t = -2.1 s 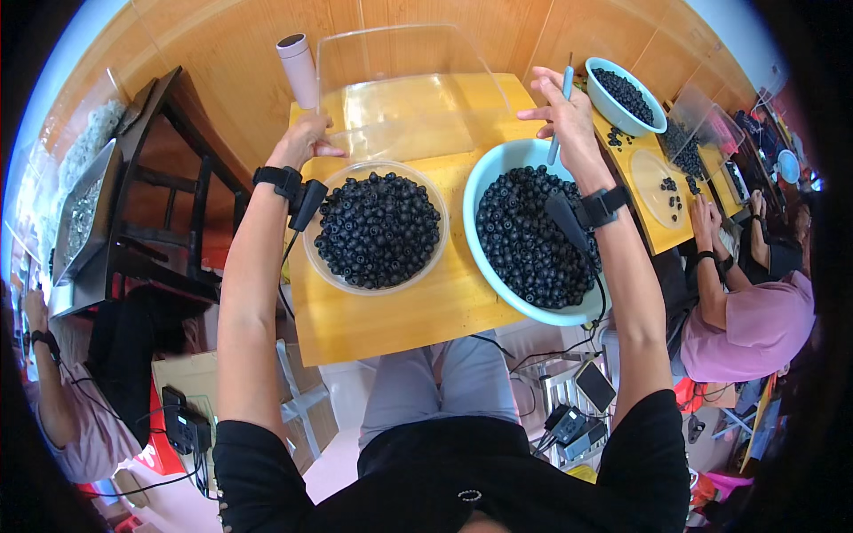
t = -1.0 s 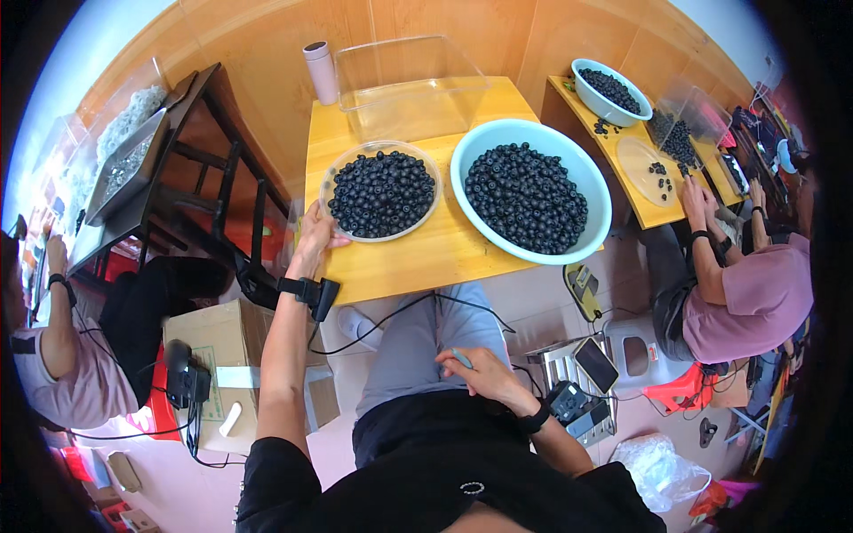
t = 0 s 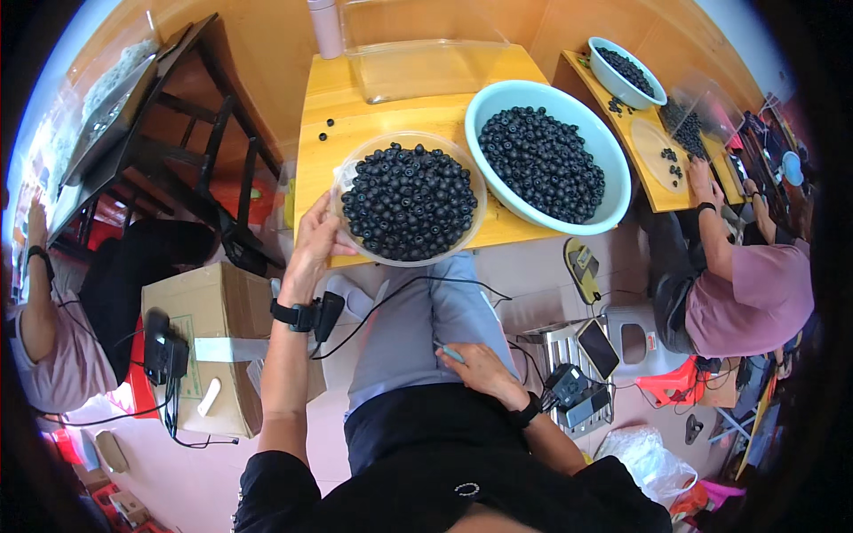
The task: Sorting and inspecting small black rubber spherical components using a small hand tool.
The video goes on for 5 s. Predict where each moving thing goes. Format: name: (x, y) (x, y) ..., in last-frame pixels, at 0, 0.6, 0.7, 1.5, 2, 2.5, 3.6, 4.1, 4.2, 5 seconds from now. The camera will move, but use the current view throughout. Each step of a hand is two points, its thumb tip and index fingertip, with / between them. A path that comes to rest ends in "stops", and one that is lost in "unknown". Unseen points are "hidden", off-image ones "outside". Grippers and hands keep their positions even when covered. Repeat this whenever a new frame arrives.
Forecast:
light blue utility knife: (454, 356) (460, 353) (460, 352) (460, 350) (453, 353) (467, 330) (511, 300) (507, 303) (507, 304) (532, 293)
small black rubber ball: hidden hidden hidden hidden hidden (410, 247) (482, 280) (484, 285) (485, 285) (486, 296)
left hand: (339, 219)/(336, 188) (342, 220)/(346, 191) (340, 222)/(344, 191) (337, 219)/(319, 188) (437, 222)/(443, 216) (411, 253)/(414, 237) (470, 281)/(480, 269) (471, 284)/(482, 273) (472, 284)/(481, 274) (475, 294)/(484, 286)
right hand: (444, 355)/(446, 355) (448, 352)/(450, 354) (448, 350)/(449, 352) (449, 349)/(450, 349) (445, 350)/(445, 342) (455, 333)/(457, 322) (511, 296)/(508, 289) (502, 305)/(503, 297) (502, 305)/(503, 296) (532, 295)/(528, 290)

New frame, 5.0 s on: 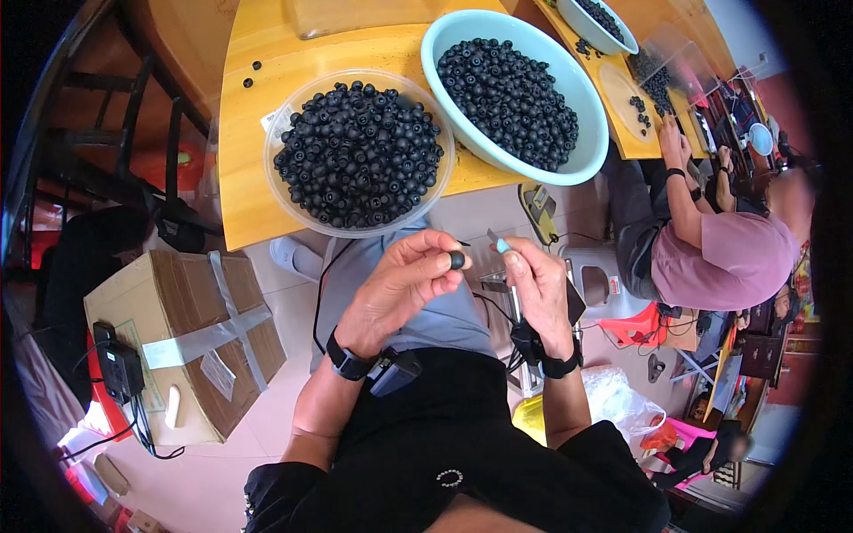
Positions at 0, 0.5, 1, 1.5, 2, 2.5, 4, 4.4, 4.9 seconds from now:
light blue utility knife: (505, 251) (496, 262) (498, 258) (497, 259) (498, 256) (482, 265) (480, 236) (488, 247) (482, 266)
small black rubber ball: (456, 260) (463, 265) (462, 269) (461, 271) (463, 268) (461, 266) (441, 247) stops
right hand: (505, 253)/(500, 247) (463, 276)/(469, 256) (467, 271)/(464, 267) (469, 274)/(466, 265) (471, 272)/(468, 262) (460, 276)/(464, 256) (439, 252)/(448, 241) (446, 250)/(450, 242) (478, 271)/(474, 260)

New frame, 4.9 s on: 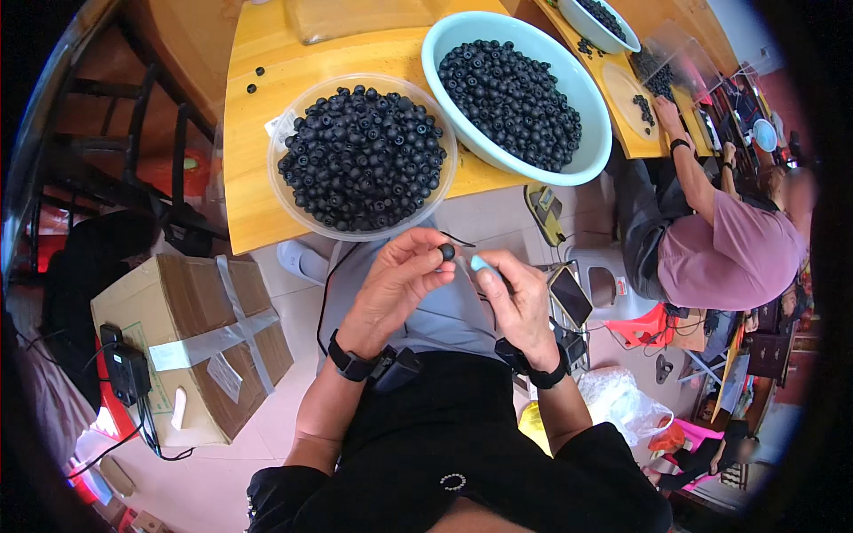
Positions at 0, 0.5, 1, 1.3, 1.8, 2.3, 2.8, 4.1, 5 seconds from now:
light blue utility knife: (485, 268) (474, 277) (474, 278) (510, 234) (493, 269) (488, 269) (579, 152) (392, 190) (478, 240)
small black rubber ball: (446, 252) (450, 257) (449, 260) (454, 284) (452, 269) (459, 284) hidden hidden hidden
left hand: (433, 254)/(442, 240) (435, 259)/(444, 245) (435, 259)/(442, 250) (444, 279)/(450, 269) (441, 268)/(442, 256) (449, 283)/(450, 267) (443, 258)/(451, 254) (426, 255)/(436, 249) (428, 265)/(427, 238)
right hand: (481, 272)/(478, 262) (469, 282)/(470, 269) (469, 281)/(470, 271) (508, 243)/(508, 244) (473, 276)/(472, 260) (459, 281)/(460, 271) (537, 157)/(548, 134) (392, 207)/(403, 198) (453, 239)/(443, 235)

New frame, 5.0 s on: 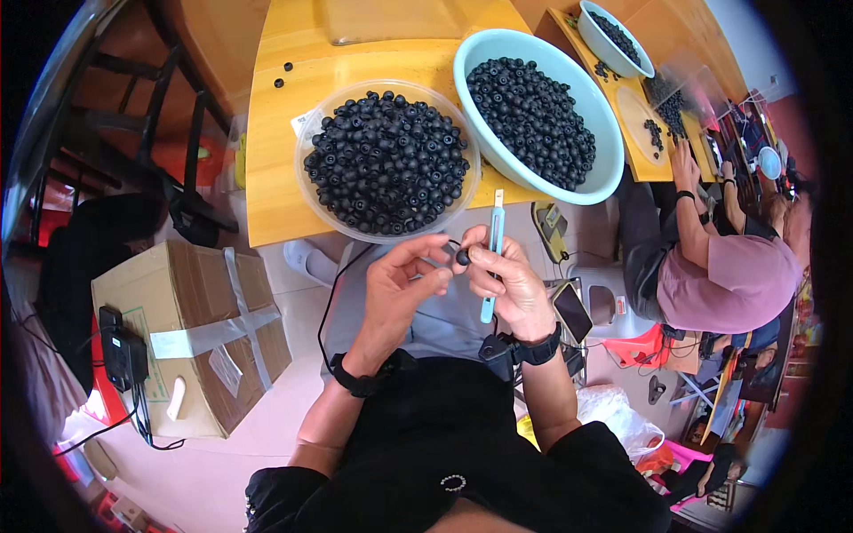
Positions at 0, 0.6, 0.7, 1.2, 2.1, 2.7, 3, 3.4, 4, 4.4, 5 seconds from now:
light blue utility knife: (496, 251) (500, 261) (510, 263) (518, 273) (488, 286) (485, 287) (514, 260) (499, 277) (515, 255) (539, 155) (419, 167)
small black rubber ball: (462, 256) (452, 263) (441, 260) (437, 259) (458, 266) (455, 272) (460, 282) (465, 278) (485, 258) hidden hidden
left hand: (447, 272)/(447, 246) (453, 272)/(452, 254) (438, 263)/(439, 247) (432, 264)/(437, 245) (449, 270)/(453, 254) (444, 271)/(447, 262) (450, 285)/(452, 274) (454, 279)/(456, 268) (461, 274)/(464, 263) (447, 270)/(452, 263) (436, 266)/(442, 262)
right hand: (473, 248)/(462, 243) (481, 252)/(472, 251) (500, 243)/(484, 245) (531, 245)/(491, 260) (476, 292)/(478, 270) (474, 294)/(475, 271) (511, 262)/(512, 248) (470, 291)/(472, 272) (490, 271)/(493, 252) (508, 160)/(512, 143) (417, 186)/(423, 172)

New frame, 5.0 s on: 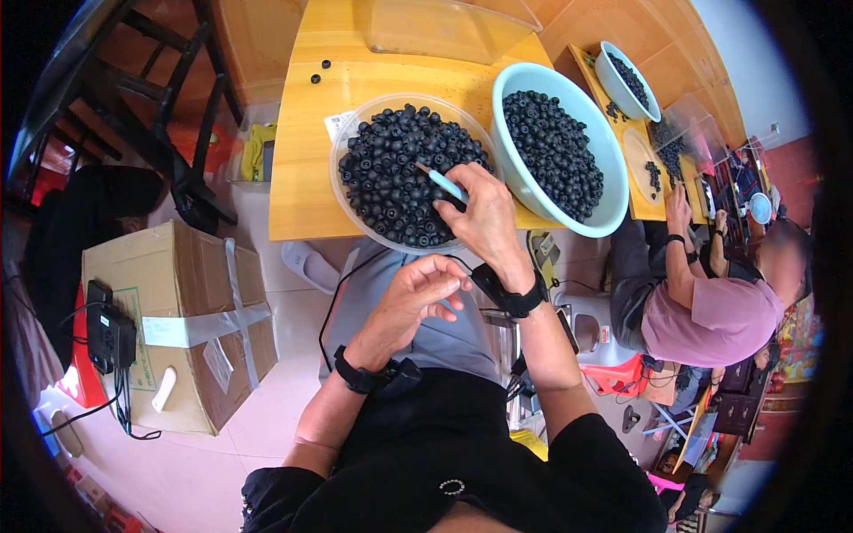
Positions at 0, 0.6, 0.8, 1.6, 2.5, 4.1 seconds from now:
light blue utility knife: (448, 185) (482, 259) (503, 274) (497, 298) (510, 293) (447, 164)
small black rubber ball: hidden (453, 266) (456, 264) (471, 277) (477, 291) hidden
left hand: (457, 280)/(461, 277) (453, 275)/(455, 252) (448, 271)/(453, 252) (460, 280)/(466, 267) (467, 289)/(470, 278) (460, 288)/(459, 277)
right hand: (443, 203)/(450, 190) (456, 279)/(464, 260) (478, 284)/(485, 263) (491, 302)/(489, 283) (483, 302)/(487, 287) (445, 175)/(448, 161)

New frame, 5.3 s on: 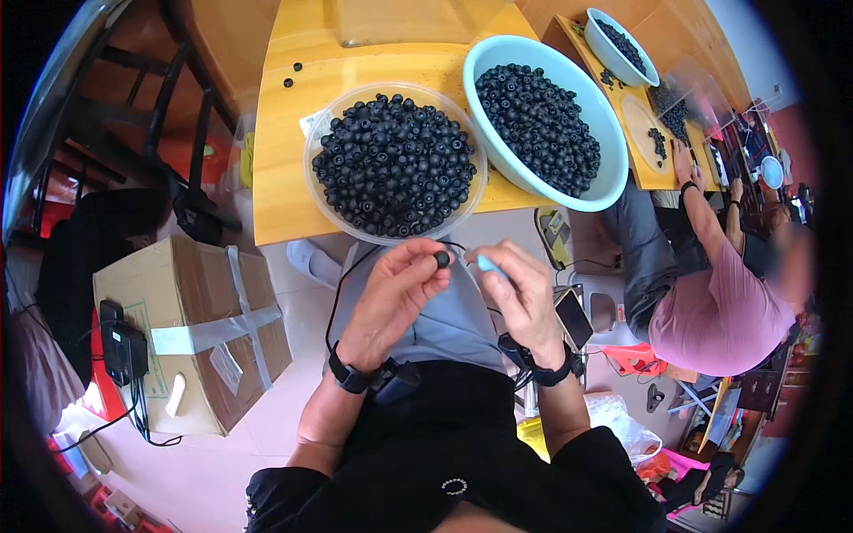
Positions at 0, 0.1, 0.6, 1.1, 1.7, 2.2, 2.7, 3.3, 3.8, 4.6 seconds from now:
light blue utility knife: (492, 268) (484, 280) (479, 285) (493, 253) (499, 287) (494, 291) (612, 194) (440, 157) (463, 236) (496, 267)
small black rubber ball: (441, 259) (444, 263) (448, 271) (460, 299) (462, 285) (464, 294) hidden hidden hidden hidden
small black rubber ball: hidden hidden hidden hidden hidden hidden hidden hidden (434, 239) (447, 273)
left hand: (427, 260)/(437, 246) (430, 263)/(439, 248) (433, 268)/(441, 257) (446, 285)/(452, 278) (452, 284)/(453, 273) (454, 295)/(453, 279) (455, 286)/(457, 272) (443, 282)/(444, 268) (432, 272)/(426, 247) (434, 275)/(441, 258)
right hand: (481, 275)/(477, 256) (477, 286)/(474, 268) (472, 291)/(471, 272) (491, 267)/(492, 258) (468, 299)/(472, 275) (464, 307)/(470, 283) (583, 188)/(593, 172) (442, 168)/(436, 155) (442, 243)/(442, 228) (487, 278)/(479, 264)

